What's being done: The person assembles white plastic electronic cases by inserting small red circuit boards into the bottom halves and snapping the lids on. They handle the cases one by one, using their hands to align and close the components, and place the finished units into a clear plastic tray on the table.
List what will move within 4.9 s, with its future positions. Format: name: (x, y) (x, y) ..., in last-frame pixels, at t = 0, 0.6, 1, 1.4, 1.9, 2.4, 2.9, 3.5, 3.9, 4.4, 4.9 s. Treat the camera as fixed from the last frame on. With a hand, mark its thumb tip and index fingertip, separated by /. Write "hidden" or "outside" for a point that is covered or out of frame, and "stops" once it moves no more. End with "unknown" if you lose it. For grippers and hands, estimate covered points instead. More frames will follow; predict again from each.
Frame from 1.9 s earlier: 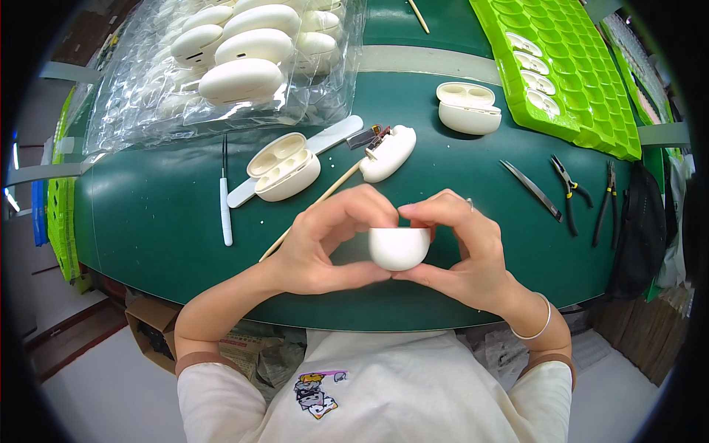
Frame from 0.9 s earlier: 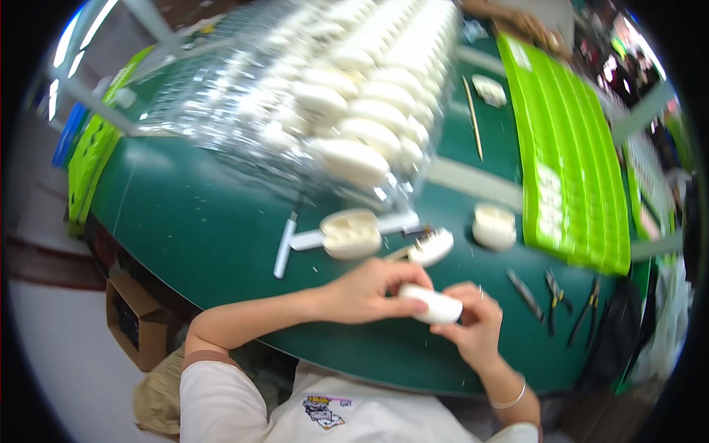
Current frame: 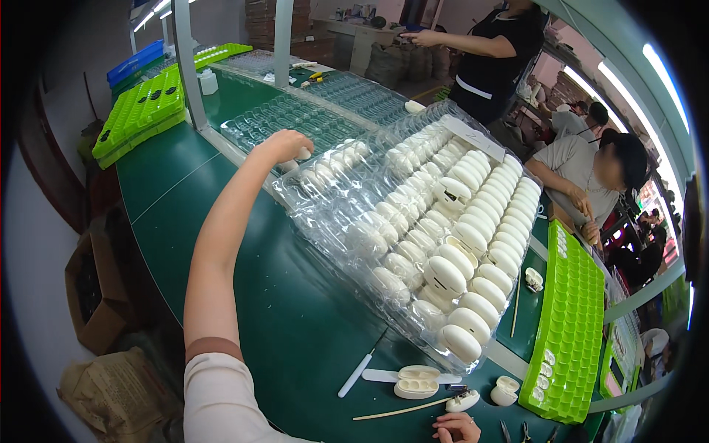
white oval case with lid and dark slot: (452, 192) (452, 192) (452, 192) (454, 188) (436, 183) (445, 197) (441, 210) stops
left hand: (297, 152)/(308, 152) (286, 133)/(288, 127) (337, 119)/(341, 116) (440, 193)/(456, 179) (428, 195)/(438, 177) (433, 206)/(443, 188) (178, 151)/(169, 129) (163, 157)/(162, 134) (164, 156)/(163, 131) (166, 157)/(168, 129) (170, 166)/(169, 138)

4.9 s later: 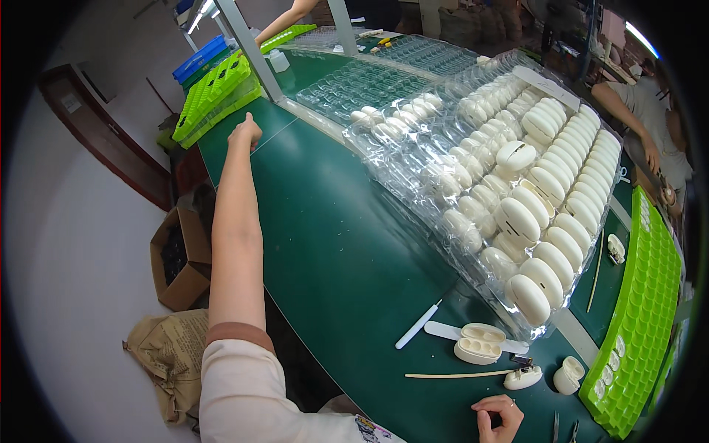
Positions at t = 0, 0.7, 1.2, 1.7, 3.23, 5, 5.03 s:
green plastic tray with black parts: (215, 92) (215, 92) (215, 92) (215, 92) (215, 92) (199, 63) (198, 62)
left hand: (249, 134)/(246, 112) (248, 134)/(244, 110) (245, 134)/(239, 106) (250, 123)/(247, 104) (436, 408)/(432, 396) (186, 73)/(182, 62) (185, 72)/(182, 61)
right hand: (485, 407)/(484, 408) (485, 407)/(485, 407) (486, 407)/(485, 407) (485, 407)/(484, 408) (487, 409)/(483, 409) (219, 115)/(219, 107) (216, 115)/(216, 107)

